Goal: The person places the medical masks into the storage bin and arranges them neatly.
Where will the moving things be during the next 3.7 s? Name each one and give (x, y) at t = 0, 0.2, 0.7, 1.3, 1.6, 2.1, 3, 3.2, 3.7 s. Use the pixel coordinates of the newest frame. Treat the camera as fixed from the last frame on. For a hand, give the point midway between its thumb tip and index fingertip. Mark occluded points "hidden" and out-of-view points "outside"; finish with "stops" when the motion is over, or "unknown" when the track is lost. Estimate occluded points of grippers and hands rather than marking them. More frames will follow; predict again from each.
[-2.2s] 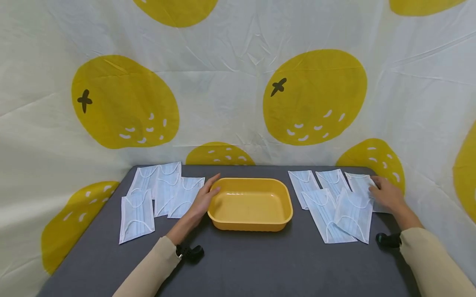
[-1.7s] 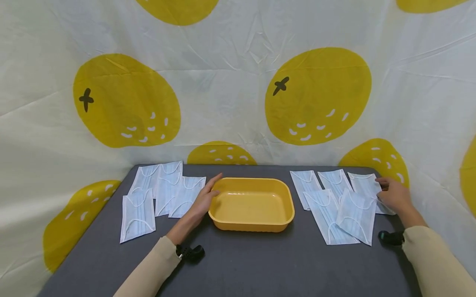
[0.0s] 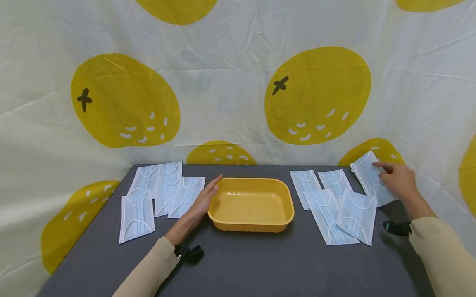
light blue medical mask: (373, 179) (375, 175) (370, 166) (350, 157) (338, 156) (315, 157) (286, 164) (280, 166) (268, 172)
right hand: (386, 170) (387, 166) (384, 155) (361, 145) (348, 144) (323, 146) (290, 151) (283, 154) (270, 160)

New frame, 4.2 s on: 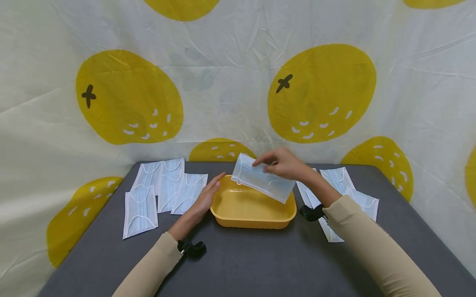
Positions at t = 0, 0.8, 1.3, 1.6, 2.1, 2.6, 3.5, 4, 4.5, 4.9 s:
light blue medical mask: (263, 178) (254, 191) (251, 198) stops
right hand: (263, 168) (251, 182) (248, 189) (248, 189) (249, 187) (251, 187) (250, 188) (248, 191) stops

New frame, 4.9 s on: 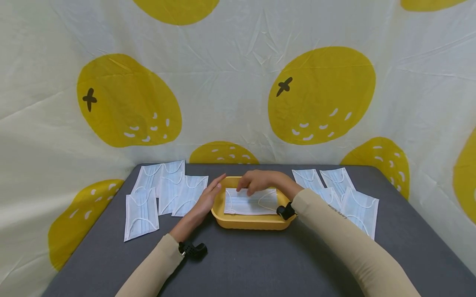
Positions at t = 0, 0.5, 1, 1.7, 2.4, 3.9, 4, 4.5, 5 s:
right hand: (247, 194) (247, 192) (247, 190) (267, 178) (326, 178) (369, 193) (370, 194) (376, 192) (377, 194)

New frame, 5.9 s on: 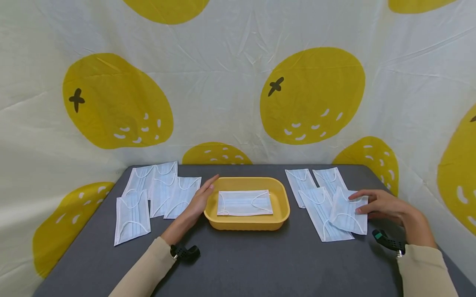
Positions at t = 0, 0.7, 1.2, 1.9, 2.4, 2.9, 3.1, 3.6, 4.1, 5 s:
light blue medical mask: (349, 211) (351, 201) (351, 196) (347, 190) (341, 188) (332, 185) (329, 186) (323, 188) (314, 186) (296, 179)
right hand: (358, 207) (357, 195) (356, 188) (354, 182) (347, 180) (338, 179) (335, 179) (327, 180) (318, 179) (299, 171)

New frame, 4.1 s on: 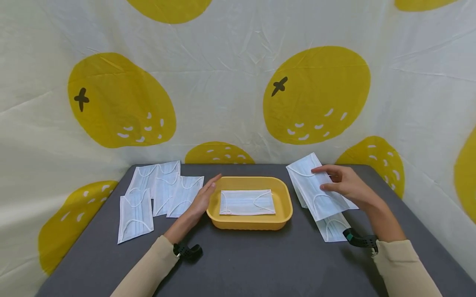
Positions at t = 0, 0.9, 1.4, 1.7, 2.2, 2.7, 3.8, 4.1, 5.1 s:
light blue medical mask: (317, 186) (299, 179) (284, 176) (274, 177) (264, 182) (258, 189) (248, 197) stops
right hand: (321, 179) (302, 172) (286, 170) (277, 171) (266, 176) (258, 184) (249, 193) stops

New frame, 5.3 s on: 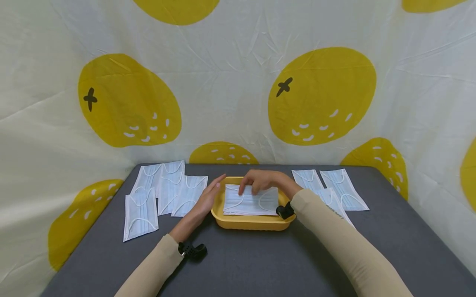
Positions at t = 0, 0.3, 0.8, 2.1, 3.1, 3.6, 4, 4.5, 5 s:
right hand: (253, 194) (253, 195) (253, 195) (252, 190) (251, 190) (252, 188) (258, 181) (279, 173) (308, 175)

